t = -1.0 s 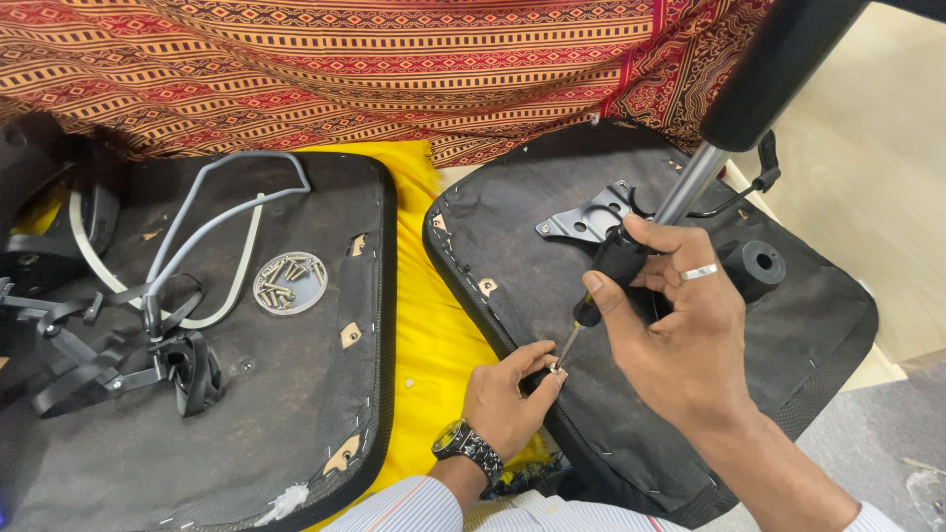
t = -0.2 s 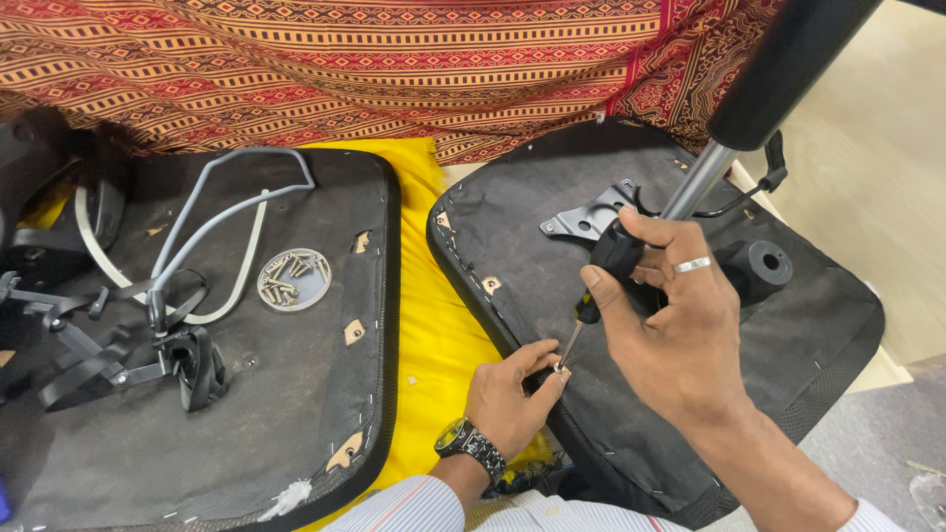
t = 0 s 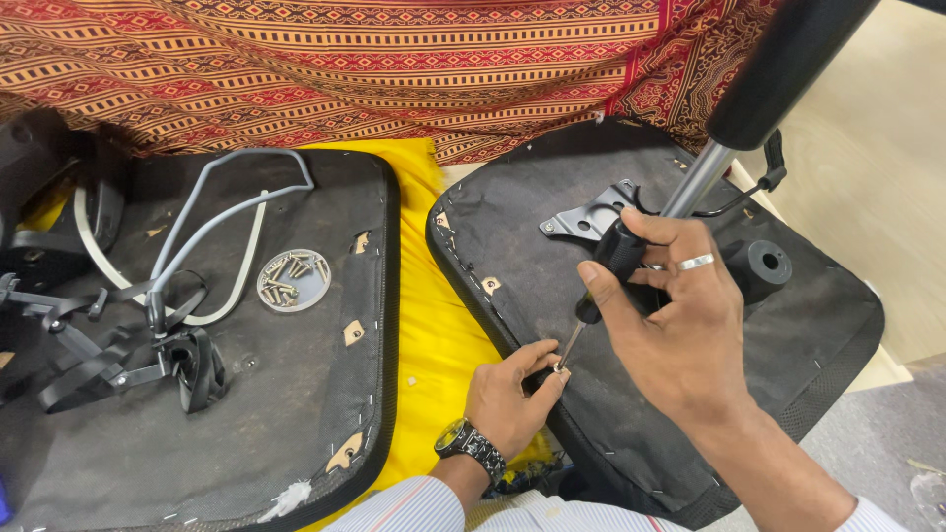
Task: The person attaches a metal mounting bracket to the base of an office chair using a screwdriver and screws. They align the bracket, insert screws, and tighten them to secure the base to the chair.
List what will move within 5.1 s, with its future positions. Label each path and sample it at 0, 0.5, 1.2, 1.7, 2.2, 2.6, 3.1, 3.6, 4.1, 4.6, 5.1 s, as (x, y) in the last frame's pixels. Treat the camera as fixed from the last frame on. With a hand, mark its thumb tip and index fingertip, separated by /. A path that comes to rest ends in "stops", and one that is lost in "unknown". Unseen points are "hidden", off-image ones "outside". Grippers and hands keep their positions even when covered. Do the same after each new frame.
right hand: (594, 271)/(632, 221) (592, 272)/(627, 220) (594, 278)/(636, 234) (592, 278)/(626, 228) (590, 278)/(627, 223) (590, 279)/(627, 224) (595, 288)/(633, 224) (596, 283)/(633, 221) (598, 283)/(633, 229) (583, 278)/(619, 231) (584, 290)/(621, 242)

